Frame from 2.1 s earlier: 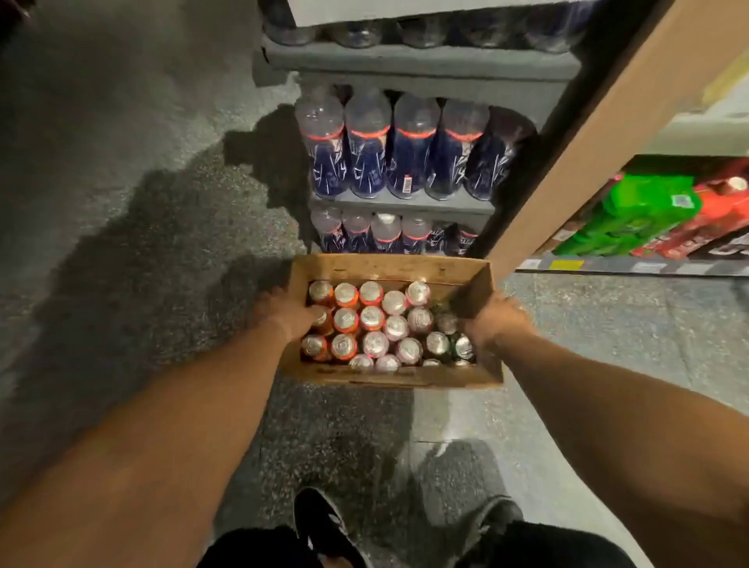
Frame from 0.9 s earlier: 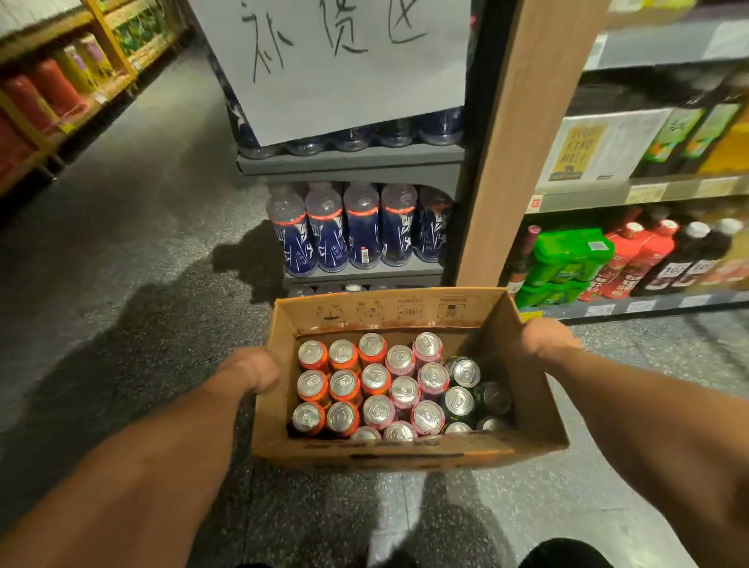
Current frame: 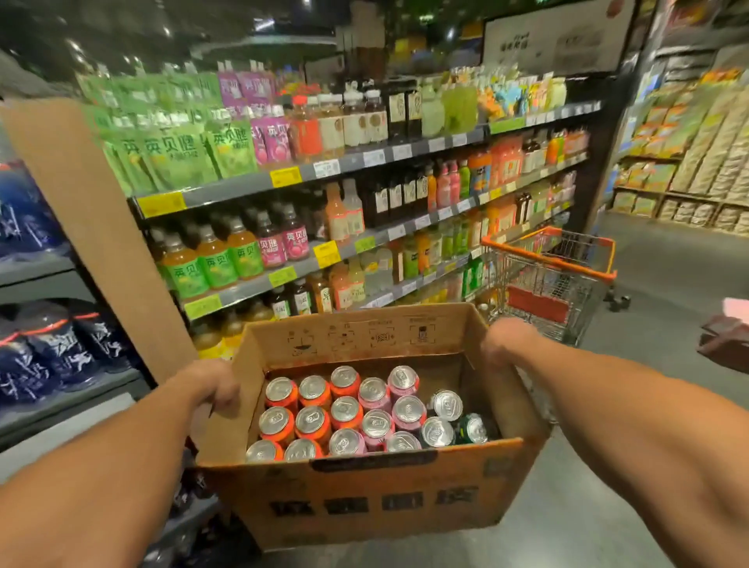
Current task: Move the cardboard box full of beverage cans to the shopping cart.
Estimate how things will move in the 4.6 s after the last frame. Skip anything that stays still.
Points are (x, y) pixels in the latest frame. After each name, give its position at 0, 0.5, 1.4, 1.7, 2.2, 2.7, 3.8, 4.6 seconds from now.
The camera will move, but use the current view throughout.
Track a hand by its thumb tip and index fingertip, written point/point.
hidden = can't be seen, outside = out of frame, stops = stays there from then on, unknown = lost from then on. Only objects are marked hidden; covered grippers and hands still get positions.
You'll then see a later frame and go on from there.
cardboard box of cans: (369, 422) (556, 308) (686, 186) (674, 179) (645, 184) (605, 198) (564, 253) (558, 266)
left hand: (233, 403)/(221, 405) (446, 251)/(437, 251) (610, 147)/(597, 148) (611, 159)/(598, 159) (607, 181)/(603, 183) (584, 193)/(580, 197) (555, 260)/(550, 267) (547, 280)/(542, 285)
right hand: (487, 355)/(495, 356) (701, 257)/(698, 262) outside (726, 131)/(726, 126) (674, 144)/(674, 143) (612, 162)/(614, 161) (568, 229)/(574, 226) (568, 236)/(566, 238)

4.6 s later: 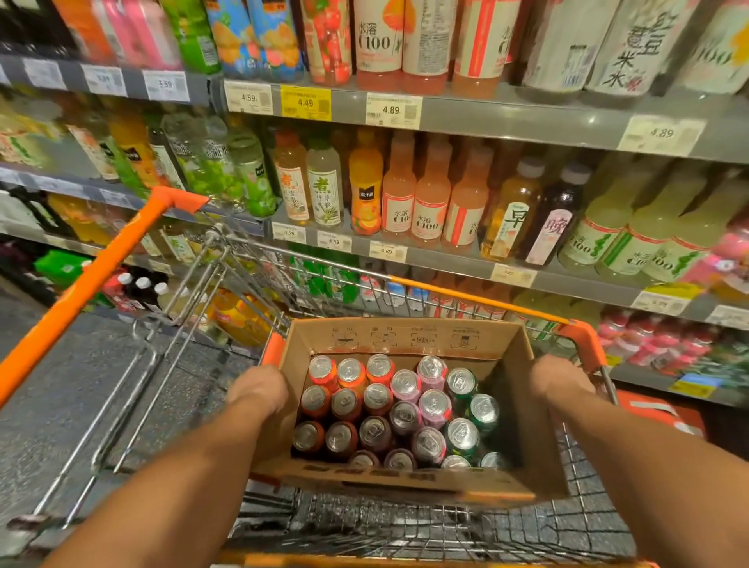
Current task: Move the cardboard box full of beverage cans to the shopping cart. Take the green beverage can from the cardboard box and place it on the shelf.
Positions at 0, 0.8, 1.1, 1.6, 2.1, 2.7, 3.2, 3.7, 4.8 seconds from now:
left hand: (269, 394)/(267, 391) (355, 328)/(337, 331) (457, 427)/(424, 424) outside (472, 477)/(448, 480) (479, 424)/(465, 428) (460, 433)/(436, 422) (477, 434)/(445, 419) unknown
right hand: (543, 389)/(536, 389) (745, 406)/outside outside outside (626, 436)/(619, 394) (509, 392)/(500, 383) (479, 402)/(456, 391) (474, 388)/(463, 378) unknown

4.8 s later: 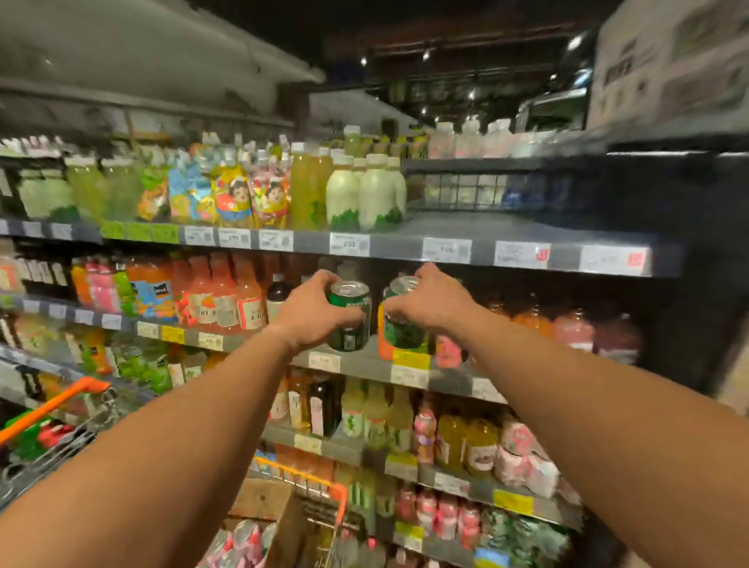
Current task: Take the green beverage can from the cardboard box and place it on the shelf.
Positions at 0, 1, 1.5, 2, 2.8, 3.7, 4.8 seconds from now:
green beverage can: (349, 315) (539, 189) (538, 189) (555, 190) (567, 193) hidden hidden
green beverage can: (404, 313) (616, 190) (597, 196) stops
left hand: (362, 318)/(342, 288) (557, 184)/(523, 167) (556, 187)/(532, 177) (555, 174)/(549, 174) (574, 195)/(549, 188) (492, 167)/(474, 156) (189, 534)/(175, 523)
right hand: (380, 303)/(412, 282) (598, 174)/(632, 170) (583, 187)/(603, 186) (590, 191)/(603, 191) (590, 198)/(613, 193) (506, 182)/(540, 165) (229, 513)/(256, 478)

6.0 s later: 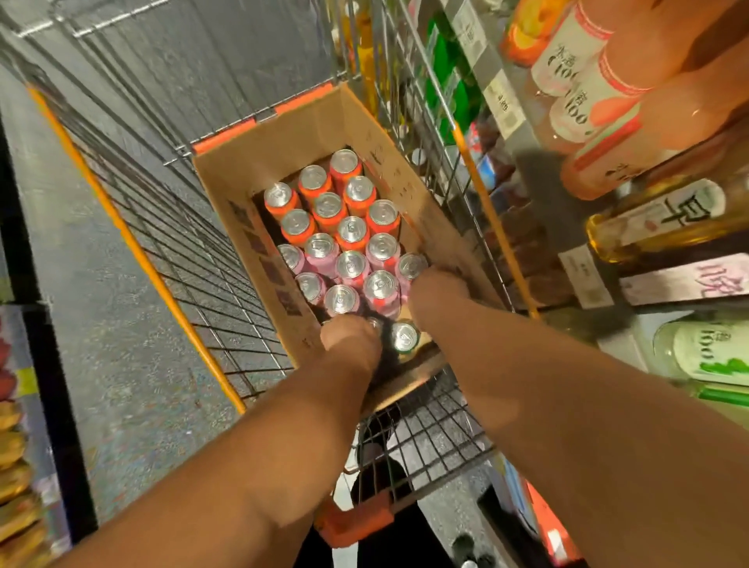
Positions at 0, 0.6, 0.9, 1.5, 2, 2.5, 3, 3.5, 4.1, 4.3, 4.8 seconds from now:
green beverage can: hidden hidden (392, 291) (462, 109) hidden hidden hidden hidden hidden hidden hidden
left hand: (357, 344)/(361, 333) (375, 355)/(367, 326) (370, 320)/(364, 285) (511, 200)/outside unknown
right hand: (427, 289)/(426, 280) (427, 296)/(426, 284) (433, 264)/(439, 251) unknown

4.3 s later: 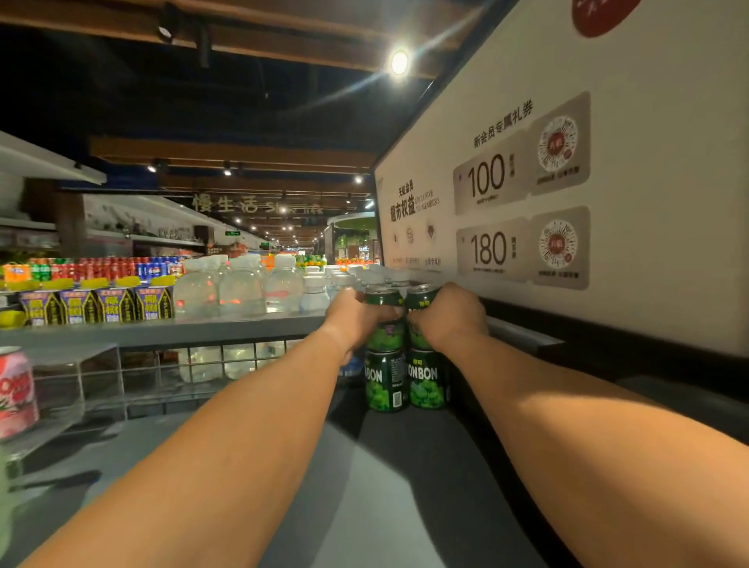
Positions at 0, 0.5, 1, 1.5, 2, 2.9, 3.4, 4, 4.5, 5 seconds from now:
left hand: (403, 314)/(387, 305) (396, 360)/(370, 318) (392, 354)/(368, 318) (395, 360)/(377, 336) (401, 357)/(374, 336) (328, 365)/(279, 340) unknown
right hand: (410, 310)/(428, 307) (409, 314)/(435, 300) (414, 324)/(438, 293) (406, 324)/(426, 297) (408, 326)/(430, 296) (367, 321)/(392, 316) unknown

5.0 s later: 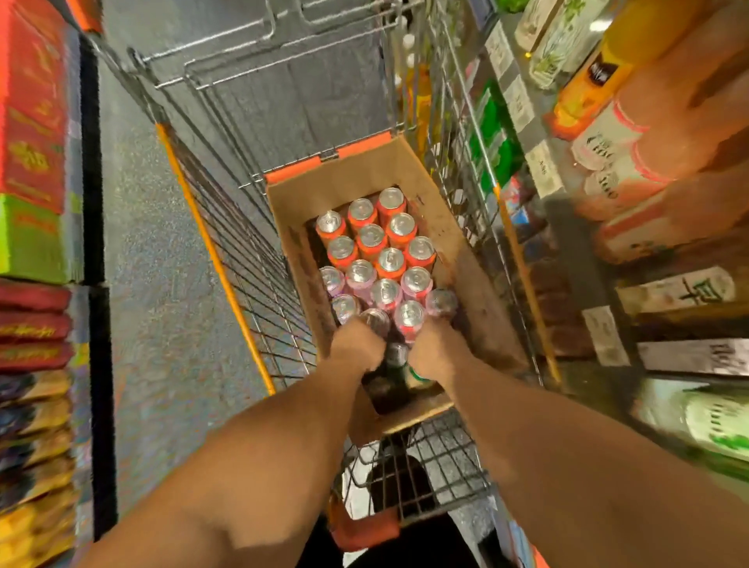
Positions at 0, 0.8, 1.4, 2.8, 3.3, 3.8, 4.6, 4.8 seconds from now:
left hand: (368, 344)/(359, 340) (336, 343)/(338, 342) (339, 349)/(342, 349) unknown
right hand: (414, 347)/(418, 342) (403, 372)/(409, 357) (401, 371)/(409, 364) unknown

